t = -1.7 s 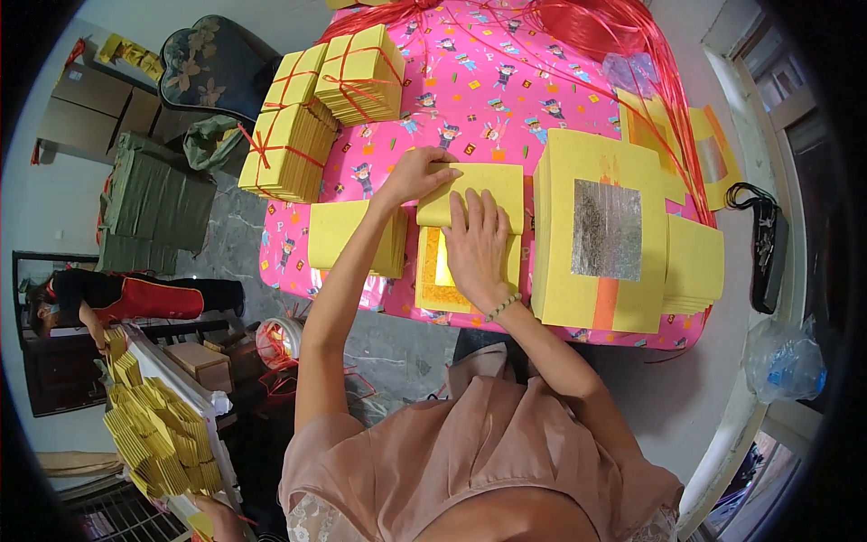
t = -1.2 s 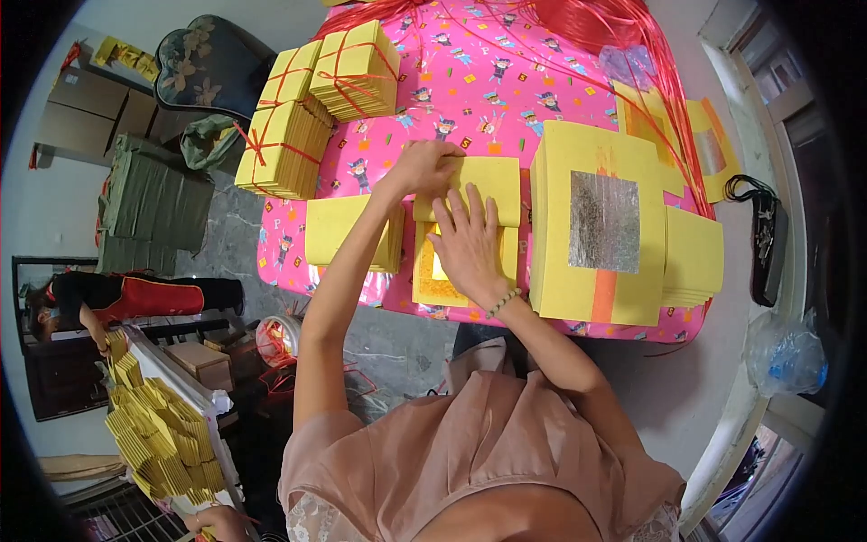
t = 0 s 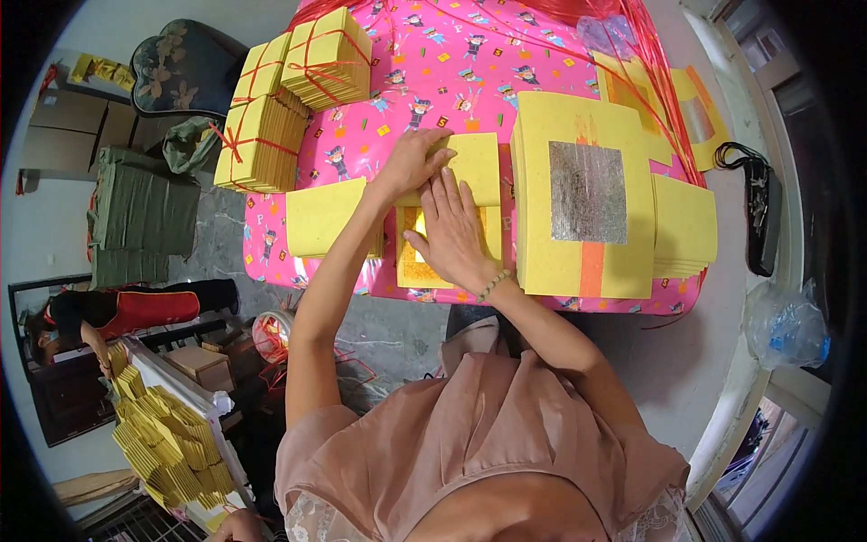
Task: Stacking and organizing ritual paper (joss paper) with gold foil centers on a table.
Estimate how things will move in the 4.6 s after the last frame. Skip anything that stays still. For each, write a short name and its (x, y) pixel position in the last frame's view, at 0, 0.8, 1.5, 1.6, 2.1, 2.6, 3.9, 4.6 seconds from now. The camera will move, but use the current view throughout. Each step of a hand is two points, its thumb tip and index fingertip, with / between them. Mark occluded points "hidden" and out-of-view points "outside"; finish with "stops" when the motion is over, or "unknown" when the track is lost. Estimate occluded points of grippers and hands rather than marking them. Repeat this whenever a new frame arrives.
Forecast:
yellow joss paper packet with gold foil: (451, 171) (449, 170) (447, 174) (447, 173) (446, 175) (445, 173) (428, 153) (329, 211)
left hand: (452, 154)/(448, 131) (465, 157)/(463, 126) (466, 159)/(462, 124) (465, 158)/(462, 124) (451, 165)/(448, 134) (441, 159)/(440, 133) (393, 179)/(370, 176) (299, 232)/(288, 225)
right hand: (407, 231)/(426, 182) (423, 235)/(460, 184) (426, 244)/(461, 191) (425, 245)/(457, 191) (427, 247)/(454, 193) (433, 236)/(467, 186) (442, 236)/(475, 186) (446, 247)/(459, 201)

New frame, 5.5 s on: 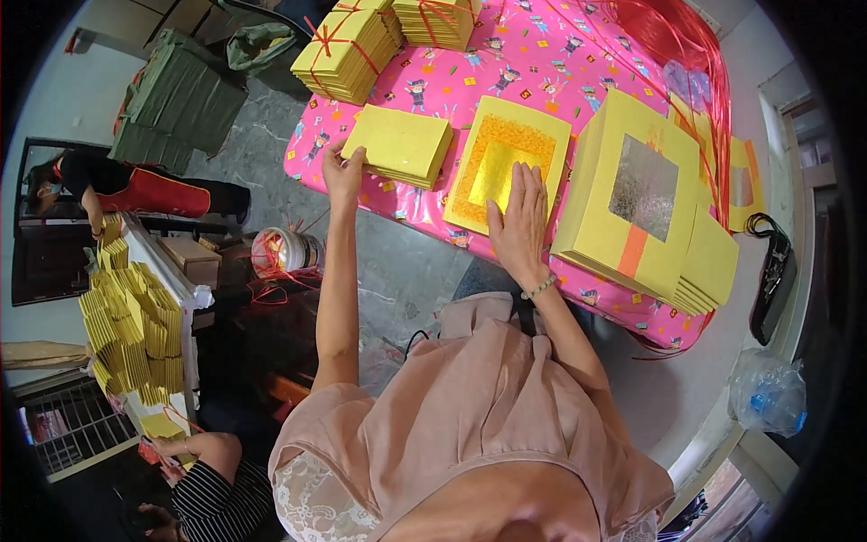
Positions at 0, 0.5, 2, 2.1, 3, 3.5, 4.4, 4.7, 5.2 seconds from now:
yellow joss paper packet with gold foil: (505, 168) (505, 168) (508, 179) (507, 179) (511, 170) (535, 142) (537, 120) stops
left hand: (357, 146)/(349, 141) (367, 147)/(364, 130) (481, 224)/(484, 213) (481, 224)/(484, 213) (480, 220)/(489, 202) (504, 146)/(506, 136) (521, 114)/(522, 104) stops
right hand: (492, 203)/(520, 165) (500, 220)/(520, 182) (518, 232)/(517, 219) (518, 233)/(518, 219) (514, 235)/(517, 221) (491, 215)/(498, 185) (480, 177)/(503, 141) (483, 173)/(503, 137) (493, 163)/(507, 130)

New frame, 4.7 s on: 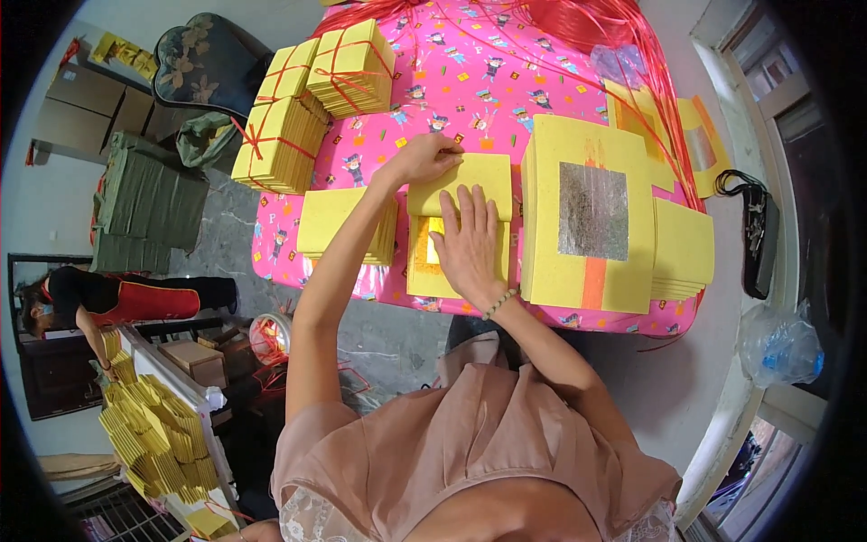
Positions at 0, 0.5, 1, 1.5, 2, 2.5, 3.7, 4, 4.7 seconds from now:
left hand: (459, 159)/(459, 151) (461, 160)/(461, 151) (461, 160)/(461, 153) (467, 160)/(461, 157) (485, 168)/(477, 161) (501, 165)/(478, 159) (492, 162)/(472, 144) (471, 178)/(473, 158) (474, 193)/(459, 155)
right hand: (436, 233)/(445, 193) (444, 220)/(447, 185) (432, 235)/(434, 199) (427, 238)/(437, 203) (435, 244)/(447, 203) (440, 248)/(441, 206) (448, 255)/(476, 211) (446, 258)/(476, 207) (446, 259)/(487, 210)

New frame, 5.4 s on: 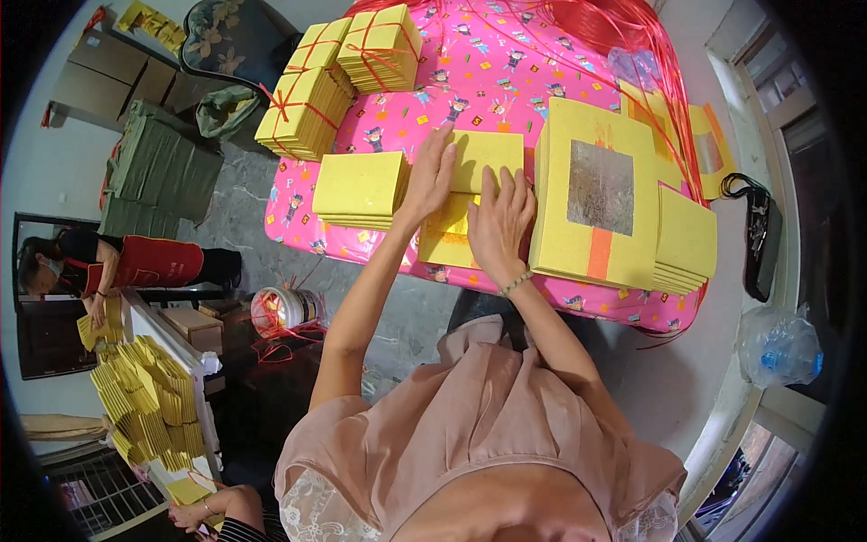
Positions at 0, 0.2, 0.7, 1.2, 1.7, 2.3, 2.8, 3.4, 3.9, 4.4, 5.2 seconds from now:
yellow joss paper packet with gold foil: (478, 163) (475, 164) (476, 159) (369, 162) (361, 185) (364, 188) (366, 189) (354, 183) stops
yellow joss paper packet with gold foil: (463, 224) (463, 224) (463, 224) (463, 224) (463, 224) (463, 224) (463, 224) (463, 224) (446, 215) stops
left hand: (453, 148)/(449, 125) (447, 151)/(430, 125) (454, 144)/(425, 127) (329, 170)/(316, 151) (326, 191)/(313, 177) (329, 195)/(319, 180) (344, 190)/(337, 180) (386, 195)/(353, 173) (389, 185)/(370, 163) (455, 261)/(455, 245) (452, 254)/(451, 247)
right hand: (475, 206)/(490, 170) (473, 196)/(474, 166) (479, 183)/(483, 166) (470, 209)/(480, 180) (470, 221)/(478, 194) (470, 224)/(477, 196) (475, 264)/(481, 229) (480, 269)/(477, 252) (481, 255)/(481, 248) (482, 248)/(483, 246) (482, 247)/(483, 245)

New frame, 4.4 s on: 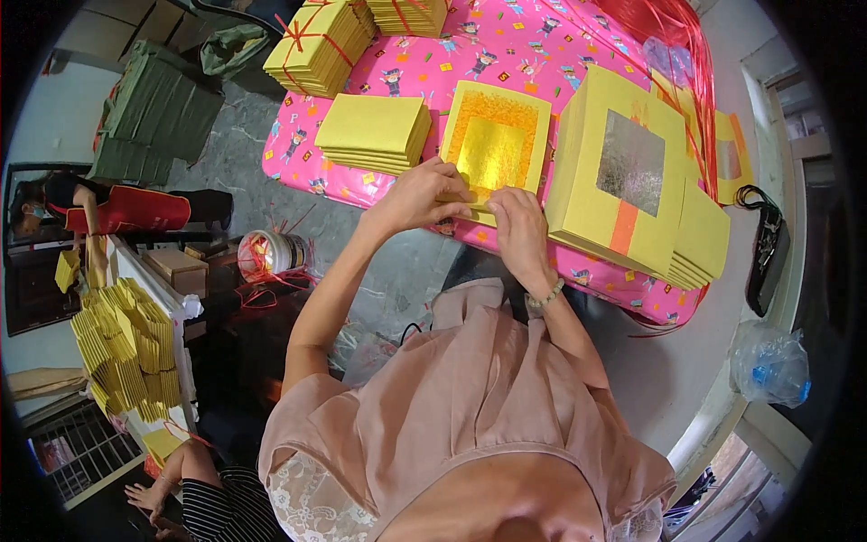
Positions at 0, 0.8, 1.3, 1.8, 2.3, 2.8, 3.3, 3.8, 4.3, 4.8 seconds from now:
yellow joss paper packet with gold foil: (493, 152) (493, 154) (508, 133) (517, 105) (509, 99) (506, 96) (509, 96) (492, 99) (475, 103) (469, 104)
left hand: (464, 215)/(466, 199) (462, 207)/(462, 200) (465, 182)/(471, 167) (483, 98)/(489, 91) (494, 96)/(492, 89) (494, 98)/(498, 93) (497, 98)/(500, 92) (500, 99)/(503, 95) stops
right hand: (495, 205)/(496, 203) (495, 204)/(496, 202) (495, 198)/(494, 184) (462, 178)/(478, 136) (465, 156)/(485, 119) (464, 158)/(483, 122) (461, 164)/(478, 121) (459, 169)/(472, 129) (466, 169)/(476, 130) (466, 169)/(476, 130)

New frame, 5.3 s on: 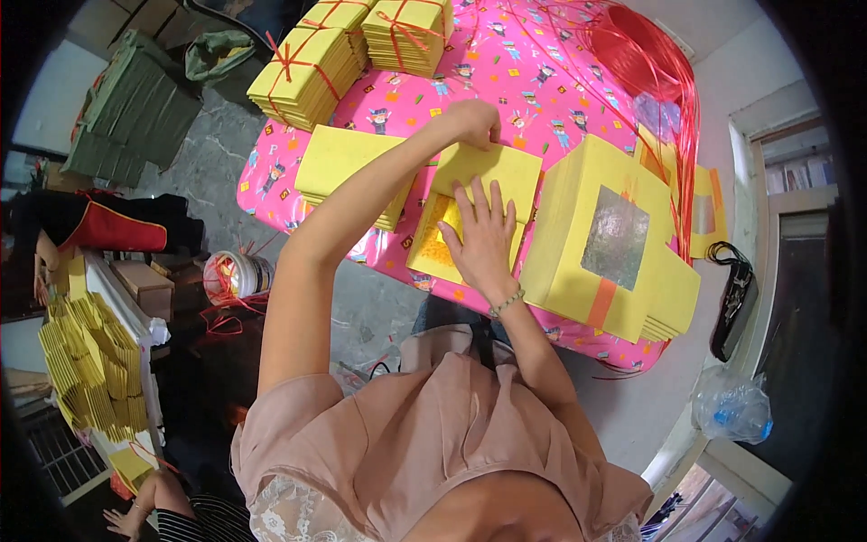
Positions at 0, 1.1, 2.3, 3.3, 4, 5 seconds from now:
yellow joss paper packet with gold foil: (489, 179) (485, 174) (486, 172) (483, 149) (345, 153) (352, 181)
left hand: (485, 150)/(491, 143) (489, 162)/(486, 132) (479, 162)/(476, 129) (450, 163)/(439, 149) (305, 166)/(302, 156) (313, 192)/(302, 184)
right hand: (442, 224)/(459, 185) (430, 231)/(462, 182) (447, 238)/(496, 200) (455, 237)/(503, 198) (429, 238)/(456, 192) (377, 223)/(401, 182)

